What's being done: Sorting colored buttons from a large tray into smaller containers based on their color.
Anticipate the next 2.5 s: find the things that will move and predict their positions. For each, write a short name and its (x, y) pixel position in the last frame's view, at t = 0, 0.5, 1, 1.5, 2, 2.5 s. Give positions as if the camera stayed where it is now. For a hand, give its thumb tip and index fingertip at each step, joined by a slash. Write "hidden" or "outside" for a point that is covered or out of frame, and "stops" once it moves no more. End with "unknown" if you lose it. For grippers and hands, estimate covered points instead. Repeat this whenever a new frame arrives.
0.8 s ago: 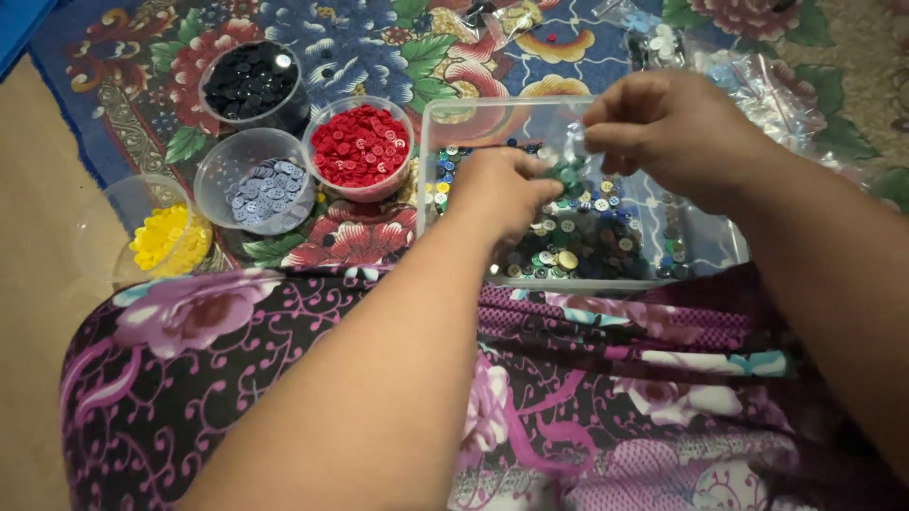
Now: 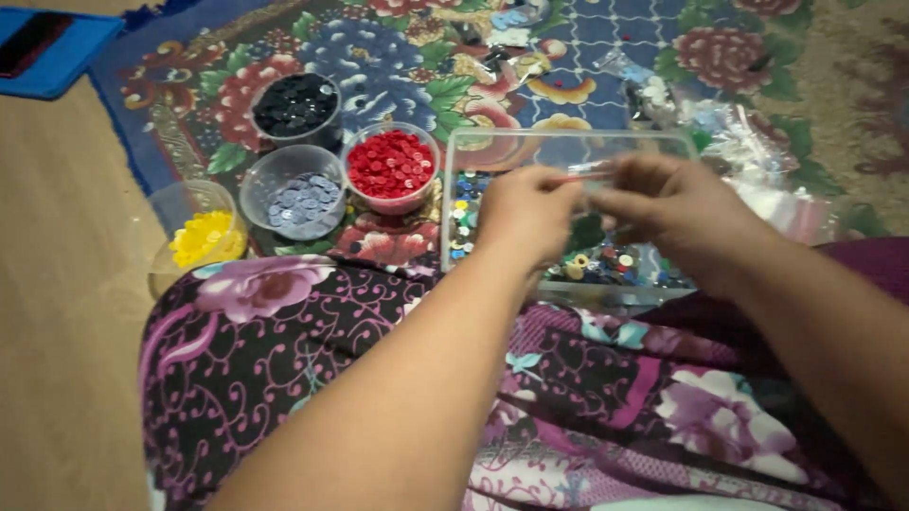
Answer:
small clear zip bag of green buttons: (585, 220) (582, 241) (558, 180) (576, 223) (579, 232) (592, 191)
left hand: (574, 196)/(577, 190) (565, 197)/(568, 195) (531, 153)/(530, 155) (570, 184)/(570, 189) (574, 195)/(570, 204) (574, 169)/(558, 181)
right hand: (602, 201)/(592, 185) (584, 217)/(593, 243) (578, 191)/(580, 203) (583, 184)/(582, 185) (579, 189)/(578, 200) (618, 158)/(617, 160)

